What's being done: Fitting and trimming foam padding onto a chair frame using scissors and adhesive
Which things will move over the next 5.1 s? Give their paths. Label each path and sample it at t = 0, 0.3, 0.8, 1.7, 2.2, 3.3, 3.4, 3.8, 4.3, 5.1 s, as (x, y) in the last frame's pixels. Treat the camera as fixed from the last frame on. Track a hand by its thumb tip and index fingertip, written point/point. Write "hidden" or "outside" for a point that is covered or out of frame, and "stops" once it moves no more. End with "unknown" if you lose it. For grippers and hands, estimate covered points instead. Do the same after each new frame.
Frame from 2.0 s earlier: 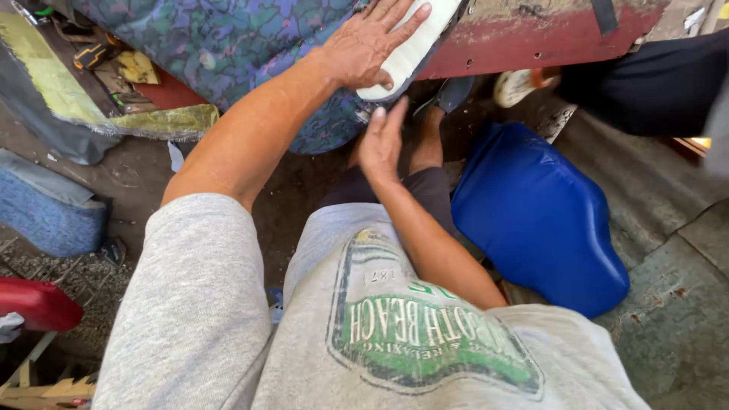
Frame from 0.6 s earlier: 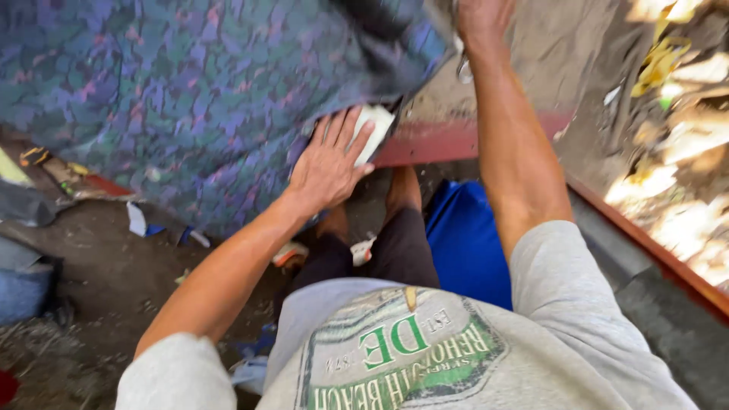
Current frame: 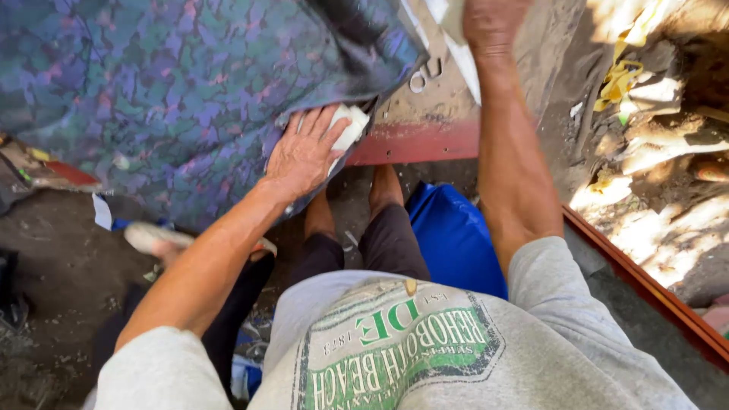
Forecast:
metal scissors: (424, 71) (424, 71) (424, 71) (424, 71) (424, 71) (424, 71) (424, 71) (424, 71) (431, 77) (365, 153)
cream foam strip: (453, 20) (470, 78) (405, 144) (428, 148) (397, 120) (394, 128) (397, 129) (403, 135) (408, 135) (415, 130)
left hand: (341, 152)/(348, 120) (342, 148)/(348, 116) (355, 125)/(345, 82) (349, 131)/(361, 91) (354, 126)/(356, 83) (370, 115)/(354, 80) (370, 116)/(354, 81) (369, 117)/(353, 83) (368, 116)/(353, 80) (369, 108)/(354, 72)
right hand: outside (442, 112)/(478, 64) (370, 166)/(391, 120) (363, 109)/(375, 92) (371, 107)/(388, 101) (400, 131)/(403, 114) (403, 130)/(407, 114) (422, 97)/(432, 77) (430, 97)/(439, 79) (340, 176)/(353, 165)

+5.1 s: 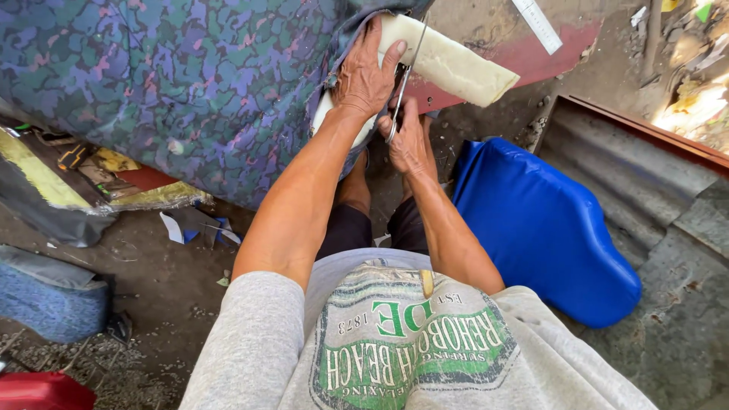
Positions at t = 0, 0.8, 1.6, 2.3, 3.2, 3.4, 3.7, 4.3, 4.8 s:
metal scissors: (406, 82) (410, 80) (461, 36) (468, 3) stops
cream foam strip: (453, 63) (449, 71) (498, 90) stops
small cream foam piece: hidden hidden (402, 39) (399, 35) (389, 40) (392, 44) (387, 42) (394, 47) (400, 46)
left hand: (400, 45)/(377, 12) (398, 46)/(377, 12) (400, 46)/(376, 14) (395, 39)/(375, 17) (403, 46)/(381, 35) (403, 49)/(385, 33) (401, 49)/(385, 44) (400, 59)/(387, 38) (405, 55)/(389, 32)
right hand: (383, 119)/(394, 113) (382, 118)/(395, 116) (450, 63)/(464, 45) (408, 44)/(408, 39) (418, 51)/(415, 53) (417, 52)/(414, 53) (404, 62)/(403, 59) (415, 68)/(414, 59) (412, 45)/(424, 51)

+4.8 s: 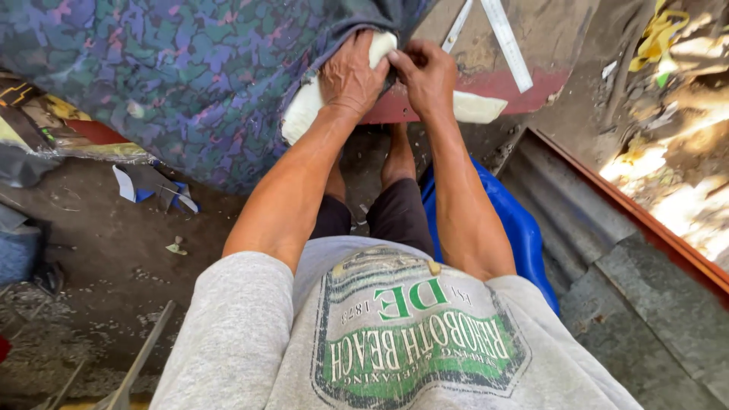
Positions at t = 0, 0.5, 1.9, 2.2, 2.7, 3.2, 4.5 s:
left hand: (385, 56)/(374, 30) (391, 56)/(375, 31) (363, 94)/(349, 52) (364, 96)/(350, 62) (364, 105)/(326, 47) (356, 103)/(347, 50) (198, 177)/(182, 153)
right hand: (392, 49)/(403, 58) (403, 41)/(404, 39) (381, 41)/(370, 31) (389, 49)/(375, 29) (385, 49)/(375, 26) (383, 58)/(367, 34) (398, 277)/(405, 272)

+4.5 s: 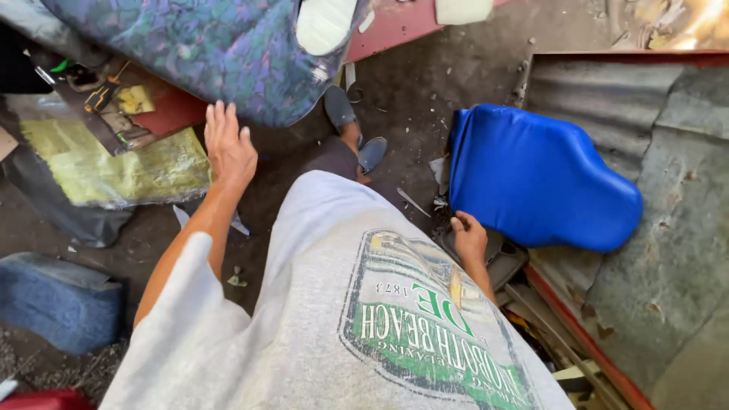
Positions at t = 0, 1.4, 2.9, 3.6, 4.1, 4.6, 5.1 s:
cream foam strip: (464, 10) (464, 10) (482, 30) (372, 69) (408, 113) (366, 103) (360, 99)
left hand: (251, 124)/(236, 98) (346, 19)/outside (351, 40)/outside (350, 45)/outside (356, 38)/outside (354, 93)/(346, 75) (349, 83)/(347, 76)
right hand: (453, 217)/(459, 212) (364, 7)/outside (474, 14)/(494, 29) (362, 43)/(368, 49) (404, 88)/(412, 94) (354, 112)/(382, 74) (357, 118)/(368, 96)

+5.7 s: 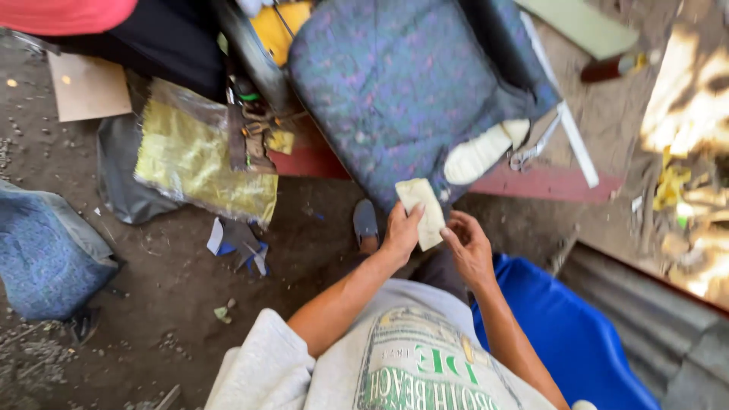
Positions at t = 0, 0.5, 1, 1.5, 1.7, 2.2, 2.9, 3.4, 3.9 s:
metal scissors: (535, 148) (535, 148) (544, 147) (571, 216) (563, 216) (558, 194) (573, 184) (566, 156) (569, 138)
cream foam strip: (421, 211) (447, 197) (453, 212) (488, 148) (505, 149) (511, 133) (515, 135) (521, 135) (520, 141)
left hand: (424, 203)/(421, 202) (448, 192)/(437, 189) (447, 202)/(446, 206) (480, 138)/(478, 128) (498, 140)/(493, 126) (504, 123)/(498, 118) (509, 127)/(481, 120) (518, 131)/(507, 128) (522, 139)/(515, 129)
right hand: (443, 228)/(455, 211) (506, 189)/(509, 187) (510, 164)/(522, 164) (541, 237)/(544, 227) (544, 245)/(522, 232) (530, 222)/(524, 208) (536, 200)/(544, 200) (537, 177)/(541, 179) (549, 156)/(566, 152)

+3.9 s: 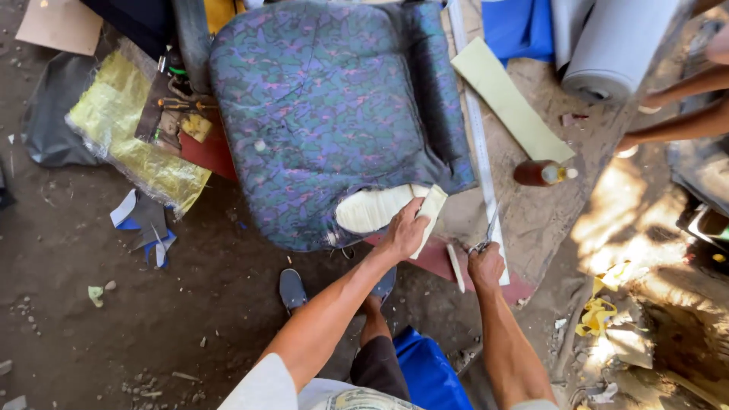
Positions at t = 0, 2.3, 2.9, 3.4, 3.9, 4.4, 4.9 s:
metal scissors: (489, 233) (450, 240) stops
ridged white foam pad: (371, 210) hidden hidden (347, 219) (374, 213) (389, 209) (398, 214)
right hand: (469, 246)/(486, 248) (387, 236)/(372, 222) unknown

